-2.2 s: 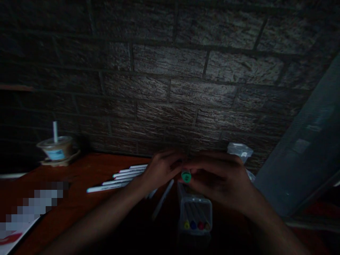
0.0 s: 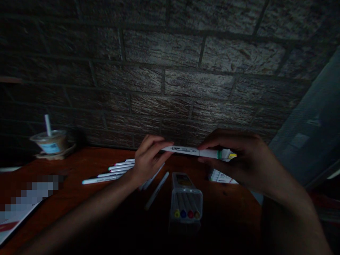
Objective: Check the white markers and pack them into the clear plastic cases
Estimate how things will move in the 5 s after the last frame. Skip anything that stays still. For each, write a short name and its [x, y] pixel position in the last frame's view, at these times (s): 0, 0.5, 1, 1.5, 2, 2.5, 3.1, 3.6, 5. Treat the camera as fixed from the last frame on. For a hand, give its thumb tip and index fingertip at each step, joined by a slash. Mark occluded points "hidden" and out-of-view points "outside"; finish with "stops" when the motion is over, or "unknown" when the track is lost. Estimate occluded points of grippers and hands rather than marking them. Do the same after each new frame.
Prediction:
white marker with green ends: [191, 151] [197, 153] [228, 197] [200, 222] [182, 211] [179, 207] [180, 202] stops
left hand: [171, 150]/[173, 145] [177, 156]/[180, 146] [159, 170]/[165, 163] [168, 192]/[176, 180] [168, 192]/[176, 182] [168, 193]/[176, 183] [167, 190]/[174, 181] [151, 166]/[154, 168] [152, 174]/[156, 171]
right hand: [202, 160]/[198, 155] [214, 163]/[206, 154] [260, 219]/[261, 214] [226, 239]/[212, 237] [185, 221]/[184, 224] [183, 208]/[181, 217] [206, 190]/[205, 189] [200, 173]/[200, 181] [199, 175]/[199, 184]

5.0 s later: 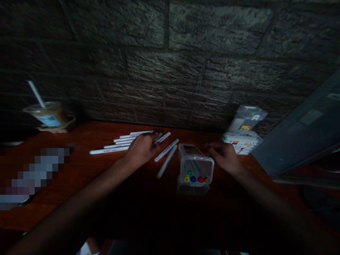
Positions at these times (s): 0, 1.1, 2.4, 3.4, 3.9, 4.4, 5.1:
white marker with orange ends: [160, 140] [198, 143] [193, 145] [194, 144] [194, 145] [194, 143] [198, 150]
left hand: [159, 144]/[162, 142] [182, 140]/[185, 136] [177, 146]/[180, 141] [174, 141]/[180, 138] [177, 145]/[180, 141] [173, 139]/[180, 137] [183, 153]/[182, 148]
right hand: [208, 145]/[207, 153] [217, 144]/[216, 141] [210, 149]/[212, 143] [216, 144]/[212, 141] [213, 146]/[211, 141] [217, 142]/[212, 139] [207, 153]/[214, 149]

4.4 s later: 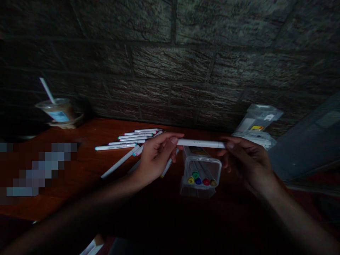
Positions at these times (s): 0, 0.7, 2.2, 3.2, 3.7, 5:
white marker with orange ends: [201, 144] [205, 151] [201, 144] [201, 147] [201, 145] [201, 141]
left hand: [178, 139]/[185, 136] [188, 153]/[187, 148] [179, 139]/[186, 138] [183, 144]/[185, 139] [183, 144]/[185, 139] [181, 141]/[183, 134]
right hand: [226, 144]/[220, 140] [215, 155]/[222, 151] [227, 143]/[220, 143] [216, 150]/[217, 143] [224, 144]/[219, 142] [220, 144]/[218, 138]

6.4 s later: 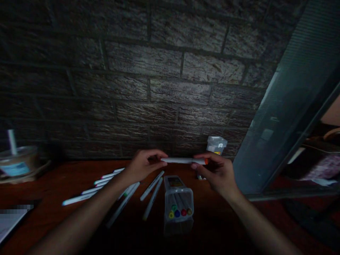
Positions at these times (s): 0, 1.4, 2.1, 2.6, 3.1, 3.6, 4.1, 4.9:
white marker with orange ends: [184, 161] [205, 171] [187, 213] [180, 208] [178, 203] stops
left hand: [166, 163]/[167, 159] [172, 167]/[178, 171] [174, 170]/[177, 169] [174, 171]/[177, 170] [172, 168]/[175, 168] [140, 166]/[142, 167] [138, 178]/[141, 180] [141, 182]/[137, 185]
right hand: [190, 165]/[192, 160] [228, 185]/[226, 173] [205, 223]/[199, 237] [188, 215]/[184, 225] [188, 208]/[189, 208] [184, 159]/[181, 161] [180, 168]/[177, 169] [180, 169]/[177, 170]

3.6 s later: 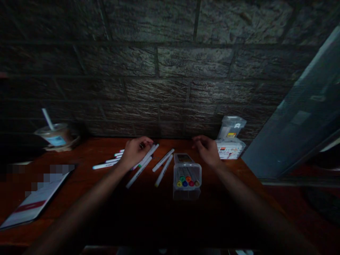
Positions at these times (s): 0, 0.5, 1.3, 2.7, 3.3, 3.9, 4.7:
white marker with light green ends: hidden hidden [153, 155] [181, 147] [179, 151] [179, 149] [181, 153]
left hand: [151, 144]/[153, 144] [150, 154]/[153, 156] [154, 158]/[150, 160] [166, 149]/[168, 145] [170, 153]/[170, 150] [163, 147]/[168, 144] [170, 152]/[171, 151]
right hand: [194, 138]/[191, 140] [190, 147]/[187, 148] [190, 148]/[187, 150] [194, 146]/[192, 144] [190, 153]/[190, 148] [197, 144]/[193, 146] [189, 151]/[190, 149]

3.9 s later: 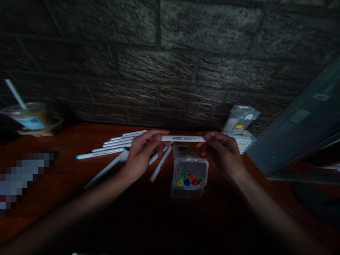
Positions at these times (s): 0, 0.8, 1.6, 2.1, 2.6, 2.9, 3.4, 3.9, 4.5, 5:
left hand: [162, 136]/[169, 132] [171, 142]/[172, 141] [167, 141]/[168, 134] [172, 148]/[171, 140] [169, 140]/[170, 145] [172, 143]/[171, 141] [174, 146]/[171, 145] [171, 141]/[171, 138] [161, 132]/[168, 131] [171, 141]/[171, 137]
right hand: [205, 134]/[200, 137] [195, 143]/[196, 140] [196, 144]/[196, 135] [192, 146]/[192, 139] [196, 141]/[196, 138] [195, 143]/[198, 142] [194, 145]/[196, 141] [197, 141]/[197, 138] [208, 131]/[200, 131] [198, 139]/[198, 134]

